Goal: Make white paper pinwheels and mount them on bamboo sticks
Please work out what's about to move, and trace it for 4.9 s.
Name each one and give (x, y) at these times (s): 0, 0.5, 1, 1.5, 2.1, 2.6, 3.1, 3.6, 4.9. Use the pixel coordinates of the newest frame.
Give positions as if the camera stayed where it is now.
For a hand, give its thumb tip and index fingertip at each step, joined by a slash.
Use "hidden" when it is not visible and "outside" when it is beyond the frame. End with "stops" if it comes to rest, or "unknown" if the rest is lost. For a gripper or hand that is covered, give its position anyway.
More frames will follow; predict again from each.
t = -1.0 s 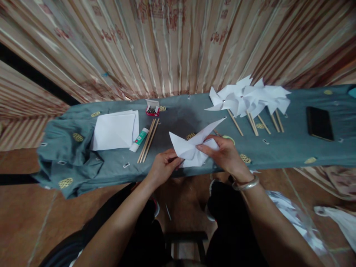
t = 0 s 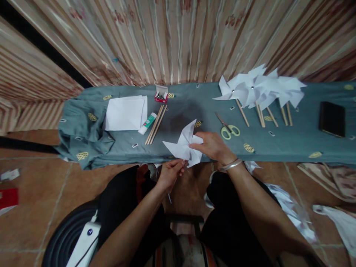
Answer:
white paper pinwheel on bamboo stick: (189, 146) (189, 146) (191, 149) (190, 148) (188, 148) (187, 150) (186, 149) (187, 149) (188, 114)
left hand: (189, 161)/(187, 164) (188, 160)/(188, 161) (189, 160)/(188, 161) (190, 159)/(189, 161) (188, 160)/(189, 162) (187, 161)/(188, 163) (186, 160)/(188, 162) (188, 160)/(188, 162) (192, 135)/(191, 136)
right hand: (191, 145)/(195, 145) (195, 126)/(197, 117) (168, 130)/(169, 121) (165, 132)/(168, 124) (164, 132)/(167, 121) (163, 132)/(169, 121) (163, 133)/(169, 121) (164, 130)/(169, 119) (218, 121)/(217, 111)

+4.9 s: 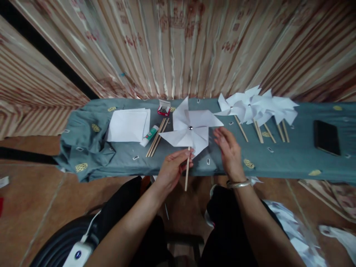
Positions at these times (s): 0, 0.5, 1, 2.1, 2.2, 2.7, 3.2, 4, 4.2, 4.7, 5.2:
white paper pinwheel on bamboo stick: (191, 131) (203, 127) (201, 126) (208, 116) (206, 114) (206, 114) (209, 115) (204, 111) stops
left hand: (194, 151)/(194, 151) (204, 148)/(201, 144) (197, 148)/(195, 142) (200, 151)/(198, 147) (199, 150)/(197, 146) (196, 148)/(195, 144) stops
right hand: (219, 138)/(218, 128) (208, 136)/(208, 130) (201, 136)/(202, 129) (207, 130)/(209, 123) (211, 129)/(211, 123) (236, 122)/(235, 117) (233, 122)/(229, 120) (223, 128)/(216, 132) (218, 130)/(211, 135) (209, 135)/(203, 140) (204, 138)/(199, 145)

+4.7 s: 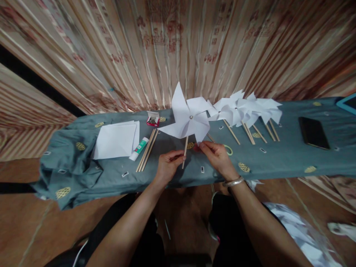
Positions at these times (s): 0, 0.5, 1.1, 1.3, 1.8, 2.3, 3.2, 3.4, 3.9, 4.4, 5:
white paper pinwheel on bamboo stick: (191, 119) (193, 121) (195, 122) (195, 122) (192, 121) (199, 126) (196, 124) (194, 123) (190, 121) (187, 119) (186, 119)
right hand: (198, 144)/(194, 149) (194, 147)/(190, 155) (191, 150)/(190, 158) (190, 151)/(189, 158) (206, 141)/(200, 144) (221, 131)/(220, 119) (216, 131)/(211, 124) (216, 131)/(210, 126) (213, 134)/(206, 130) (210, 136)/(202, 134) (204, 139)/(196, 138)

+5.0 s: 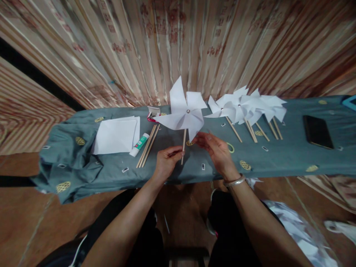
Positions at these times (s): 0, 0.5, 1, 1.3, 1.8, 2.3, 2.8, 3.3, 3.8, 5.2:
white paper pinwheel on bamboo stick: (188, 114) (188, 114) (187, 113) (188, 114) (189, 113) (198, 123) (198, 123) (194, 123) (189, 120) (185, 117)
left hand: (186, 153)/(184, 148) (187, 153)/(184, 148) (186, 152)/(184, 148) (187, 153)/(185, 148) (188, 153)/(186, 148) (191, 162)/(189, 157) (190, 162)/(189, 158) (188, 161)/(186, 157) (185, 159)/(184, 154) (185, 157)/(183, 152)
right hand: (206, 135)/(198, 135) (204, 136)/(196, 136) (205, 136)/(197, 137) (203, 137)/(195, 138) (205, 136)/(195, 140) (227, 119)/(227, 115) (222, 122)/(225, 116) (215, 126)/(217, 121) (208, 129)/(208, 125) (196, 132)/(195, 133)

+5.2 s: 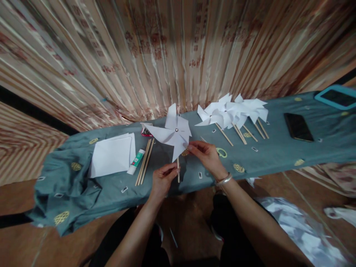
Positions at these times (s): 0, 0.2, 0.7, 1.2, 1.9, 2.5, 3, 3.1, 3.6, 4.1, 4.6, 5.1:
white paper pinwheel on bamboo stick: (176, 132) (181, 135) (188, 139) (182, 136) (178, 134) (177, 134) (178, 134) (177, 134) (186, 138) (185, 138) (181, 137) (178, 136)
left hand: (182, 170)/(179, 165) (183, 173)/(181, 168) (187, 177)/(184, 172) (184, 174)/(181, 169) (182, 171)/(180, 166) (181, 171)/(179, 166) (181, 171)/(179, 166) (181, 171)/(178, 166) (187, 177)/(184, 171) (187, 177)/(183, 171) (185, 174)/(181, 170) (184, 173)/(181, 169)
right hand: (188, 146)/(188, 146) (203, 134)/(204, 134) (207, 134)/(209, 130) (201, 138)/(203, 134) (193, 143)/(194, 138) (188, 147)/(190, 141) (185, 150)/(186, 145) (186, 149)/(186, 145) (206, 134)/(209, 129) (203, 137)/(206, 132) (199, 141)/(201, 136) (194, 144)/(196, 139)

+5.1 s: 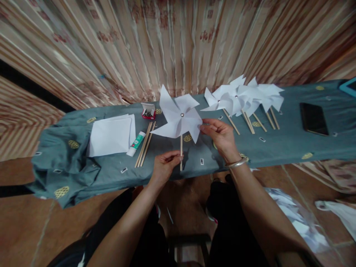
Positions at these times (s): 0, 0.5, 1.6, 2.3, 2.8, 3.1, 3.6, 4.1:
white paper pinwheel on bamboo stick: (182, 118) (181, 117) (180, 116) (163, 102) (181, 96) (219, 81) (219, 99) (217, 100)
left hand: (185, 158)/(182, 153) (185, 157)/(181, 152) (184, 156)/(181, 152) (179, 143)/(177, 138) (185, 143)/(181, 137) (185, 145)/(182, 140) (184, 147)/(181, 141) (181, 149)/(179, 143)
right hand: (199, 128)/(202, 123) (194, 131)/(197, 126) (191, 130)/(190, 130) (178, 151)/(177, 151) (191, 144)/(191, 146) (221, 125)/(221, 128) (227, 129)/(228, 130) (229, 130)/(232, 131)

